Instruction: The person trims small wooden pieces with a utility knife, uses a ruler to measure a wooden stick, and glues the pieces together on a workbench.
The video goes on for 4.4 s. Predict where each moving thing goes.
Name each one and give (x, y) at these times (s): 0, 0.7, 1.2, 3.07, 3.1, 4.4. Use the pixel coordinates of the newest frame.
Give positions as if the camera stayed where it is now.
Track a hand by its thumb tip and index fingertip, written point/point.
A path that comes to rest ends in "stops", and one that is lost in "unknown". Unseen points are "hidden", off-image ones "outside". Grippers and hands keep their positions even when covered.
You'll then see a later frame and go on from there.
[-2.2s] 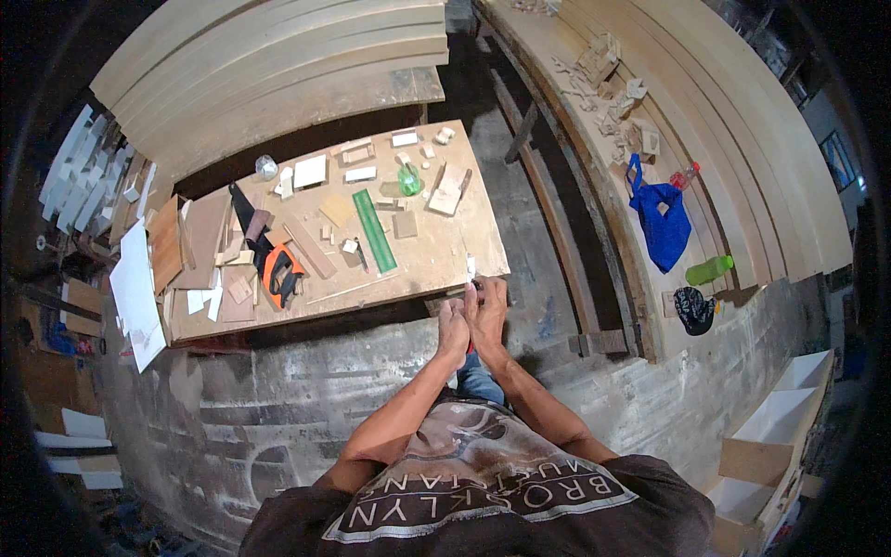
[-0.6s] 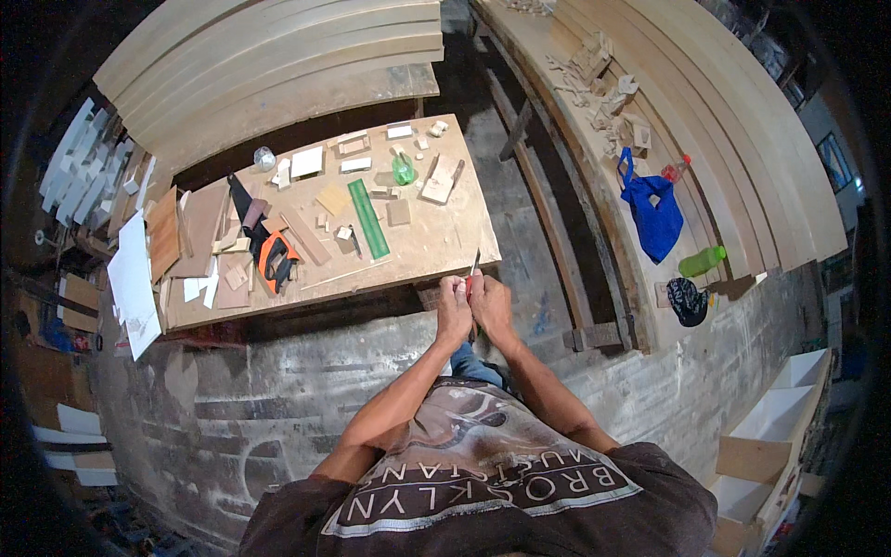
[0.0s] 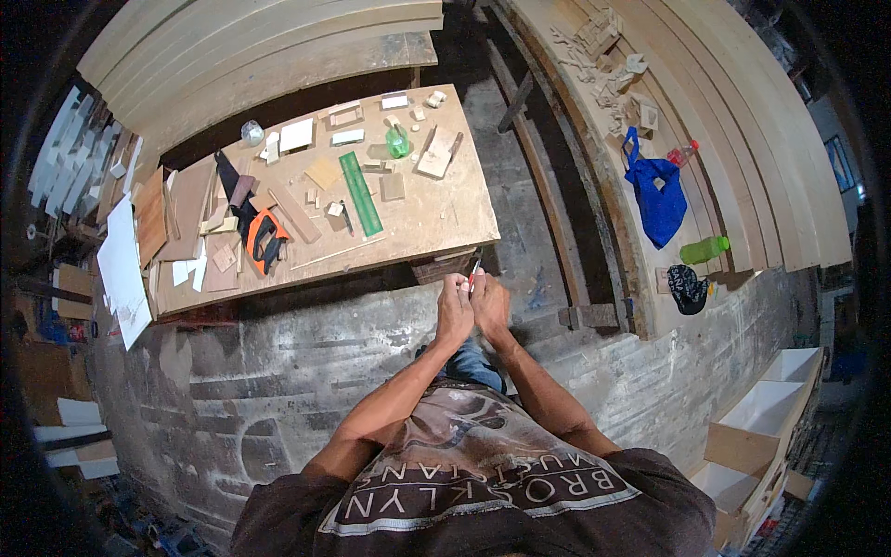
red utility knife: (473, 277) (492, 278) (452, 261) (446, 275) (446, 273) (445, 257)
short thin wooden stick: (464, 287) (442, 258) (429, 241) stops
left hand: (465, 282)/(463, 281) (426, 245)/(427, 243) stops
right hand: (478, 271)/(478, 285) (483, 274)/(484, 283) (452, 266)/(455, 270) (446, 273)/(450, 287) (447, 272)/(450, 287) (446, 256)/(446, 270)

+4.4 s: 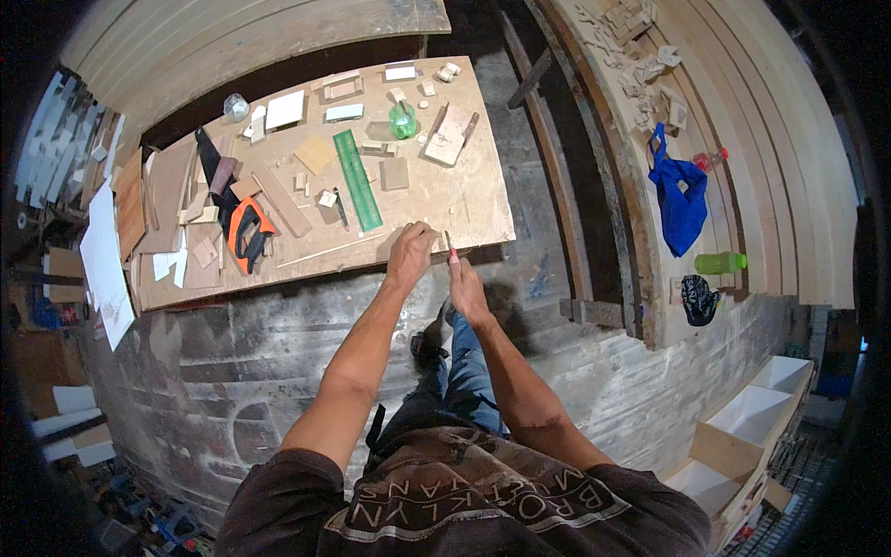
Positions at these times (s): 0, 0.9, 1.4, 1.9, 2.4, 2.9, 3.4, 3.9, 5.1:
red utility knife: (452, 255) (449, 254) (448, 254) (448, 254) (448, 252) (448, 266) (505, 258) (489, 242) (469, 244)
short thin wooden stick: (436, 237) (438, 234) (438, 236) (438, 236) (439, 237) (439, 247) (440, 240) (446, 269) (430, 242)
right hand: (454, 255)/(453, 269) (451, 254)/(453, 265) (448, 256)/(450, 267) (446, 255)/(450, 264) (446, 255)/(450, 262) (444, 269)/(450, 279) (485, 265)/(488, 269) (463, 261)/(464, 256) (466, 253)/(460, 263)

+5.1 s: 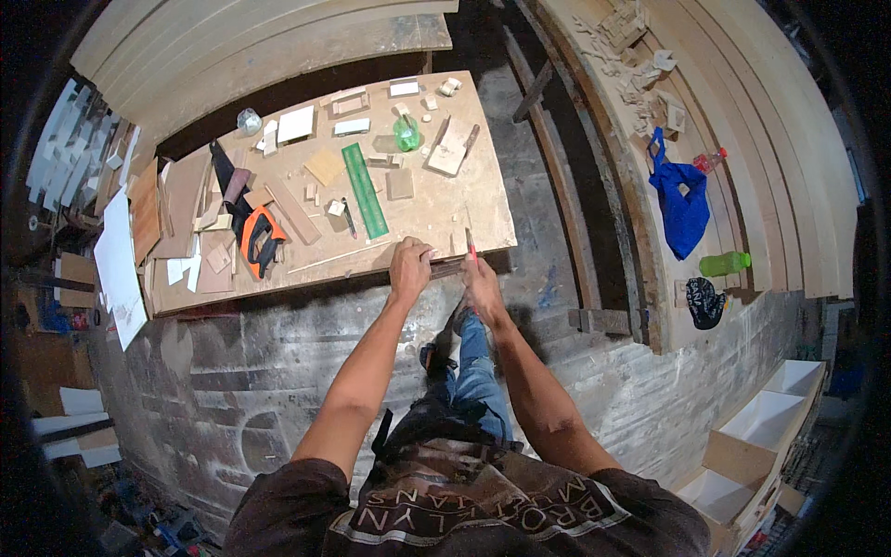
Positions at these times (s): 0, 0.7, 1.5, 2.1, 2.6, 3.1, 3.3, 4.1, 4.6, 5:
red utility knife: (471, 251) (446, 265) (445, 265) (445, 266) (446, 267) (453, 269) (464, 252) (459, 187) stops
short thin wooden stick: (433, 249) (436, 249) (436, 249) (436, 250) (437, 253) (437, 251) (409, 245) (393, 187) (383, 175) (384, 161)
left hand: (430, 252)/(431, 247) (430, 249)/(431, 248) (432, 250)/(433, 248) (431, 252)/(434, 249) (431, 252)/(435, 249) (428, 248)/(435, 241) (409, 241)/(411, 232) (382, 183)/(384, 181) (378, 173)/(381, 172) (380, 167)/(384, 165)
right hand: (468, 259)/(462, 269) (449, 269)/(445, 279) (449, 268)/(447, 278) (447, 268)/(448, 277) (447, 268)/(450, 277) (454, 269)/(461, 278) (464, 263)/(475, 263) (414, 186)/(410, 174) (386, 172)/(385, 171) (383, 165)/(382, 155)

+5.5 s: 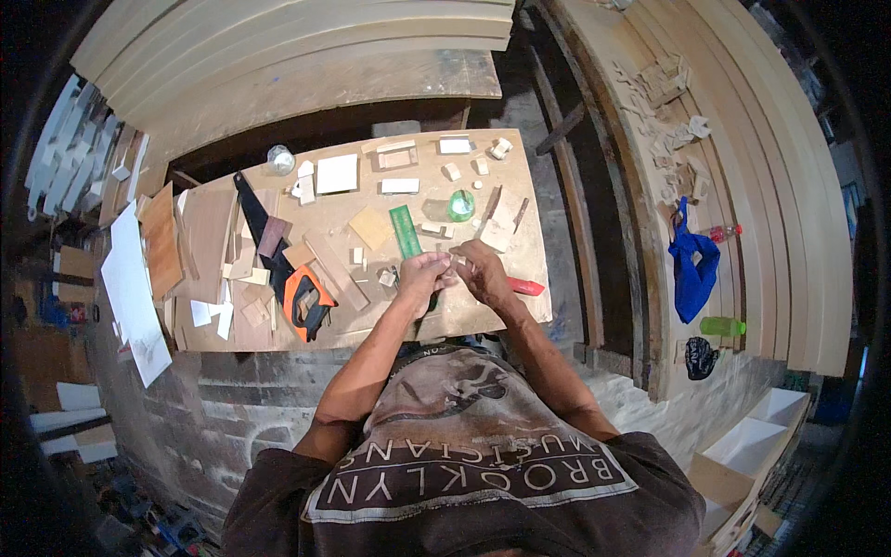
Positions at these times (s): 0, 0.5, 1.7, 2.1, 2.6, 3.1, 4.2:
short thin wooden stick: (455, 259) (422, 233) (431, 226) (441, 220) (503, 270) (464, 215) (478, 228)
small glued wooden frame assembly: (436, 230) hidden hidden hidden (437, 234) (454, 247) (472, 250)
left hand: (448, 261)/(450, 257) (407, 267)/(407, 261) (375, 283)/(378, 278) (404, 256)/(404, 244) (430, 243)/(433, 227) (451, 250)/(451, 226) (468, 254)/(468, 231)
right hand: (458, 263)/(453, 248) (431, 246)/(429, 241) (431, 228)/(433, 222) (443, 223)/(442, 213) (496, 269)/(495, 257) (470, 223)/(466, 212) (483, 233)/(481, 220)

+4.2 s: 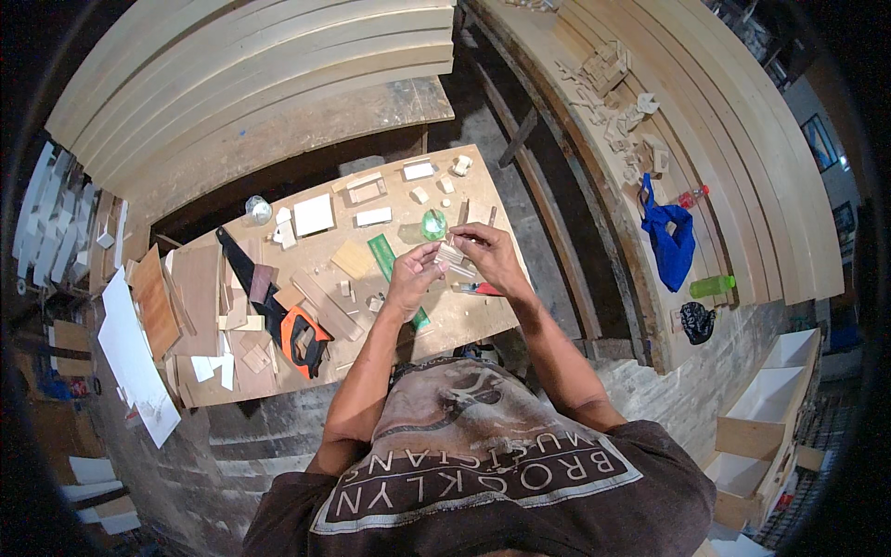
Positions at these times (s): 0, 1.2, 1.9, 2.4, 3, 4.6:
red utility knife: (484, 288) (484, 288) (484, 288) (484, 288) (484, 288) (529, 356)
short thin wooden stick: (451, 240) (439, 244) (433, 257) (443, 253) (468, 271) (493, 325)
small glued wooden frame assembly: (450, 260) (439, 258) (423, 267) (413, 258) (406, 252) (406, 252)
left hand: (446, 266)/(444, 245) (437, 268)/(432, 249) (428, 275)/(428, 259) (406, 268)/(402, 255) (458, 267)/(460, 266) (490, 323)/(492, 320)
right hand: (456, 242)/(453, 231) (452, 246)/(444, 238) (434, 262)/(438, 241) (444, 257)/(445, 250) (461, 274)/(464, 272) (505, 338)/(505, 342)

